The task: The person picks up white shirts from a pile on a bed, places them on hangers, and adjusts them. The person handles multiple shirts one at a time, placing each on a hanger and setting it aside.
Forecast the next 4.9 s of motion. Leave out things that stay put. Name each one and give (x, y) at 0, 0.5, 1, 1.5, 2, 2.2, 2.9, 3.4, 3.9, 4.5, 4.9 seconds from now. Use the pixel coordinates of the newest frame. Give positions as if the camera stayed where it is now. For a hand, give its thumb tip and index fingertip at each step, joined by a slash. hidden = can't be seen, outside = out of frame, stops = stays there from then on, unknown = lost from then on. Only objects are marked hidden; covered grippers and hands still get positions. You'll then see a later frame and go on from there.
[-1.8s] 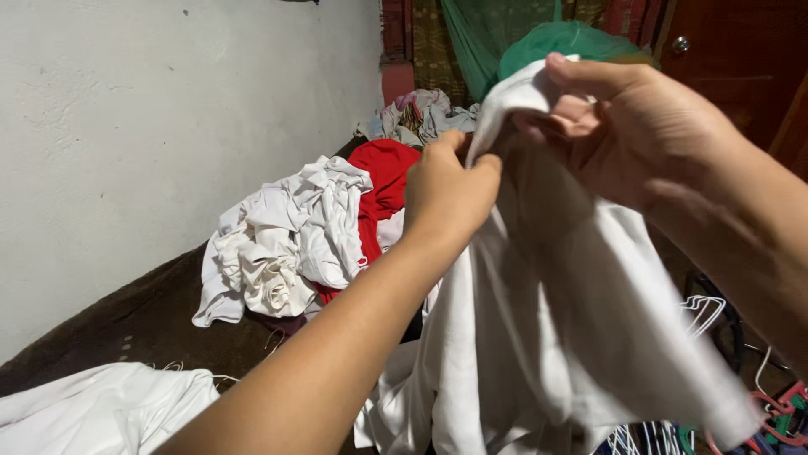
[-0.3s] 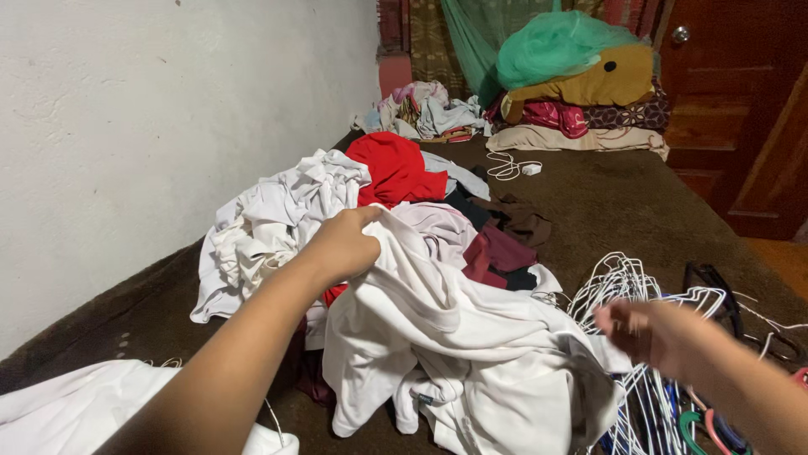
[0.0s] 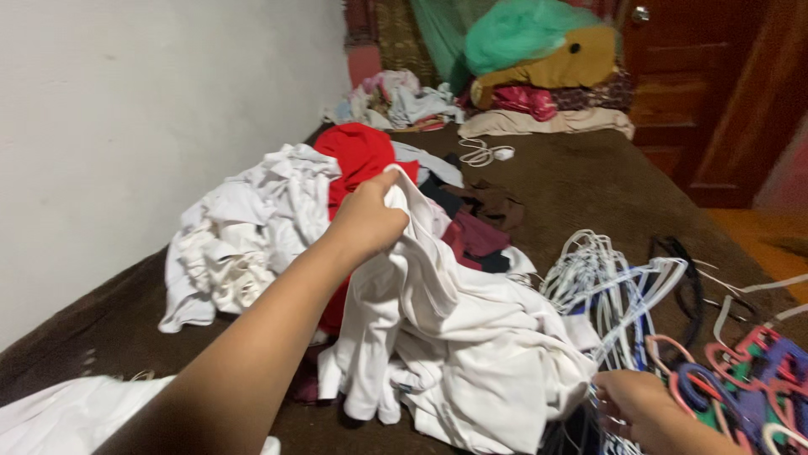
white T-shirt with dark neck label: (417, 291) (450, 257) (382, 234) (394, 313) (394, 313) (394, 313) (326, 273) (357, 343) stops
white wire hanger: hidden (558, 427) (562, 428) (560, 431) (578, 436) (573, 427) (572, 375) (562, 257) (454, 237) (426, 249) (437, 250)
crumpled white garment: (499, 385) (499, 385) (499, 385) (499, 385) (527, 372) (520, 371) (399, 220) (417, 273) (411, 294) stops
left hand: (396, 216)/(395, 173) (453, 160)/(425, 97) (389, 56)/(367, 37) (505, 360)/(480, 277) (504, 390)/(485, 336) (495, 385)/(486, 361) (277, 55)/(285, 69) (386, 211)/(385, 223) (445, 198)/(433, 225) (418, 237)/(430, 229) (402, 275)/(422, 266)
right hand: (597, 381)/(599, 388) (581, 400)/(580, 407) (608, 373)/(605, 380) (614, 364)/(599, 365) (624, 362)/(606, 358) (622, 364)/(607, 359) (632, 358)/(612, 353) (614, 286)/(594, 286) (537, 277)/(513, 304) (486, 288)/(474, 317) (476, 223)/(449, 252)

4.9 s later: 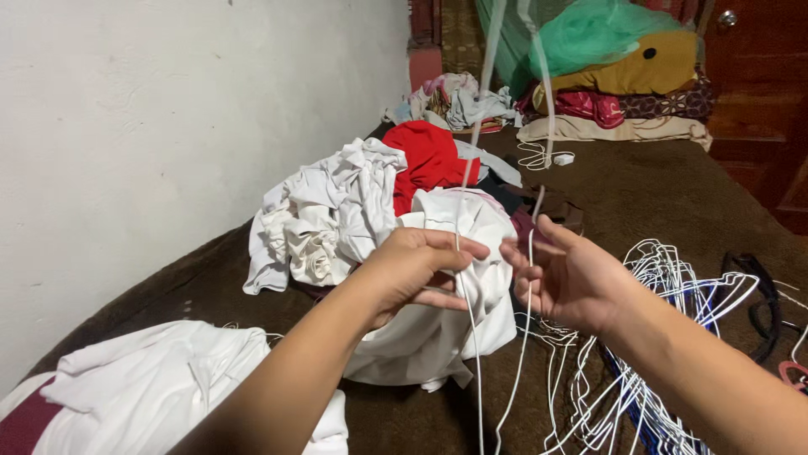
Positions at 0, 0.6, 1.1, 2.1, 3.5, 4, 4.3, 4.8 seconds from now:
white T-shirt with dark neck label: (410, 329) (377, 228) (409, 342) (443, 337) (478, 323) (459, 333) (470, 332) (506, 300)
white wire hanger: (499, 240) (543, 240) (599, 160) hidden (695, 223) (638, 180) (603, 167) (702, 126)
left hand: (466, 259)/(484, 253) (363, 33)/(371, 23) (404, 204)/(419, 178) (444, 229)/(479, 211) (370, 224)/(357, 221) (451, 199)/(449, 192) (468, 205)/(460, 193) (416, 261)/(417, 264)
right hand: (539, 217)/(508, 244) (597, 237)/(584, 240) (649, 156)/(646, 157) (475, 312)/(478, 316) (593, 209)/(606, 223) (515, 183)/(505, 185) (484, 220)/(483, 224) (580, 144)/(569, 149)

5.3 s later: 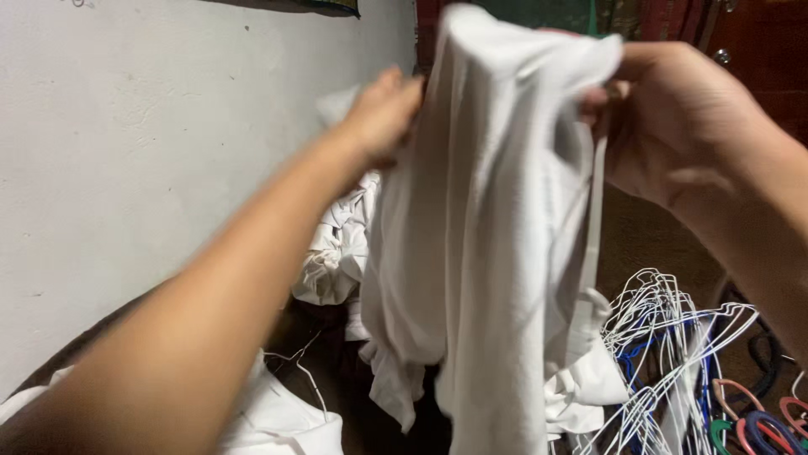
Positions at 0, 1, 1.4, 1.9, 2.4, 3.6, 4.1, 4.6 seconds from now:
white T-shirt with dark neck label: (486, 227) (437, 246) (443, 228) (460, 299) (444, 349) (436, 366) (437, 356) (437, 331)
white wire hanger: (593, 227) (621, 249) (628, 237) (764, 204) (683, 302) (570, 298) (563, 263) (563, 281)
left hand: (419, 70)/(408, 66) (421, 307)/(392, 263) (329, 161)/(320, 173) (367, 166)/(351, 187) (361, 255)/(392, 224) (423, 262)/(458, 245) (414, 231)/(467, 225) (419, 189)/(424, 190)
right hand: (585, 69)/(554, 72) (566, 142)/(548, 148) (630, 103)/(622, 104) (637, 194)/(624, 206) (629, 308)/(632, 292) (524, 266)/(509, 296) (593, 145)/(514, 243) (581, 177)/(580, 246)

